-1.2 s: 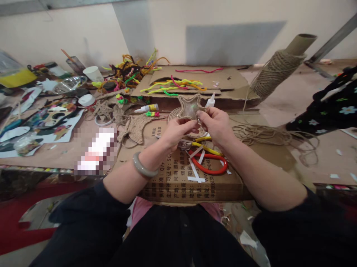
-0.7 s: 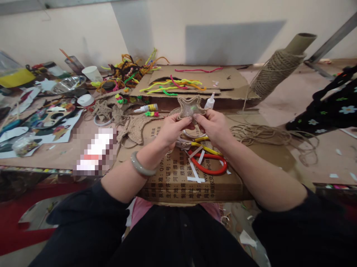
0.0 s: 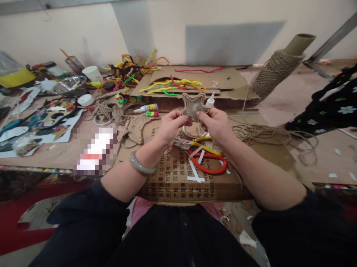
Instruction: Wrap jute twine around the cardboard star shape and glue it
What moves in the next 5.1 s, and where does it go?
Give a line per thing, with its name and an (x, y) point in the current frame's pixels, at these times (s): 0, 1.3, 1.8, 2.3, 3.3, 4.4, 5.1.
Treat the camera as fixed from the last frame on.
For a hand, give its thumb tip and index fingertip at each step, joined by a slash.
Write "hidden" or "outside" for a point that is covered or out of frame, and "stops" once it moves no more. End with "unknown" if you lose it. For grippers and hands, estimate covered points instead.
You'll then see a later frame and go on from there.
jute-trimmed cardboard star: (192, 108) (188, 116) (185, 122) (184, 126) stops
left hand: (190, 116)/(187, 119) (186, 106)/(183, 115) (187, 109)/(183, 112) (188, 113)/(184, 117) (184, 111)/(182, 114) (190, 115)/(186, 118) (189, 110)/(184, 121)
right hand: (195, 113)/(202, 119) (190, 119)/(197, 125) (188, 124)/(194, 129) (187, 129)/(193, 132) (193, 114)/(196, 125) (191, 120)/(189, 120) (193, 122)/(191, 123)

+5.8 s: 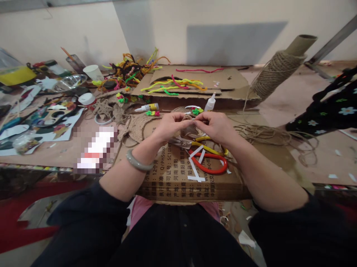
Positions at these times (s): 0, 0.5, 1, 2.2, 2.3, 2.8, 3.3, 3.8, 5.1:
jute-trimmed cardboard star: (188, 128) (186, 127) (186, 127) (189, 131) (190, 129) (188, 125) (188, 125) (188, 126) (191, 135)
left hand: (195, 122)/(189, 124) (190, 119)/(184, 123) (191, 120)/(184, 123) (189, 125)/(188, 127) (189, 123)/(187, 125) (189, 118)/(187, 121) (189, 118)/(188, 119) (188, 119)/(187, 120) (194, 129)/(193, 129)
right hand: (194, 122)/(193, 124) (197, 120)/(197, 122) (196, 119)/(198, 121) (198, 117)/(194, 117) (198, 118)/(193, 118) (195, 120)/(188, 118) (197, 123)/(186, 119) (195, 123)/(185, 121) (194, 123)/(195, 127)

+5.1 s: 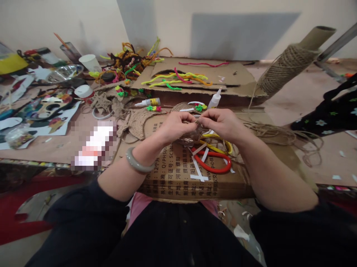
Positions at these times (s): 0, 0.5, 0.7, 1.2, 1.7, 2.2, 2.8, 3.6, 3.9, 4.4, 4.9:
left hand: (198, 126)/(196, 126) (198, 125)/(195, 124) (197, 124)/(195, 124) (197, 125)/(196, 124) (198, 124)/(196, 124) (197, 123)/(195, 123) (197, 122)/(195, 122) (194, 122)/(194, 122) (191, 121)/(190, 122) (193, 121)/(191, 123) (194, 123)/(192, 124)

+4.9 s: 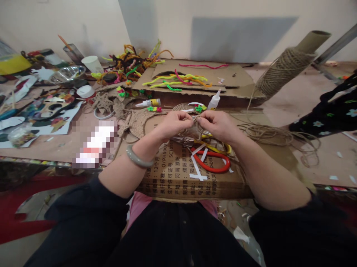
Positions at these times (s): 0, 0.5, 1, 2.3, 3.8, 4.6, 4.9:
jute-trimmed cardboard star: (194, 129) (195, 128) (194, 126) (197, 123) (199, 112) stops
left hand: (193, 124)/(192, 125) (189, 123)/(188, 124) (188, 122)/(188, 123) (193, 122)/(186, 127) (207, 123)/(203, 126) (205, 122)/(203, 124) (201, 122)/(201, 125)
right hand: (197, 119)/(202, 125) (199, 117)/(203, 124) (200, 116)/(204, 123) (203, 113)/(208, 120) (206, 102)/(208, 112) stops

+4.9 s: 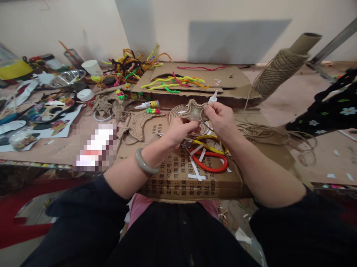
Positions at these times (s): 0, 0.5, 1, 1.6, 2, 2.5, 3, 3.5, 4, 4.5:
left hand: (199, 123)/(198, 126) (199, 123)/(198, 122) (200, 125)/(198, 126) (197, 126)/(196, 128) (199, 125)/(198, 129) (201, 120)/(200, 119) (197, 118)/(196, 116) (198, 118)/(198, 117) stops
right hand: (201, 105)/(206, 115) (199, 107)/(204, 117) (206, 100)/(209, 111) (205, 101)/(209, 112) (203, 103)/(206, 113) (201, 106)/(204, 115) (198, 109)/(201, 118) (200, 112)/(202, 119) (198, 107)/(202, 119) (199, 112)/(202, 120)

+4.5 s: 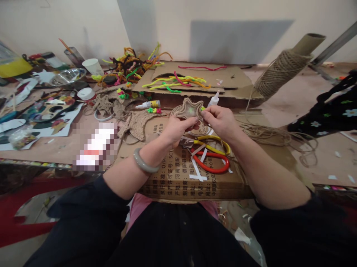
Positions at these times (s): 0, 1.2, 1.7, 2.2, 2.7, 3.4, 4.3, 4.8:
jute-trimmed cardboard star: (190, 111) (194, 119) (194, 128) (192, 125) (192, 127) (194, 128) (196, 126) (197, 124)
left hand: (199, 118)/(198, 119) (195, 107)/(192, 112) (197, 122)/(192, 123) (192, 116)/(188, 118) (195, 119)/(190, 120) (197, 120)/(192, 121) (194, 113)/(192, 118) (194, 117)/(193, 117)
right hand: (201, 112)/(204, 120) (202, 116)/(205, 124) (199, 118)/(196, 118) (201, 117)/(201, 119) (201, 116)/(203, 117) (198, 120)/(196, 117) (200, 117)/(198, 116) (202, 115)/(200, 114)

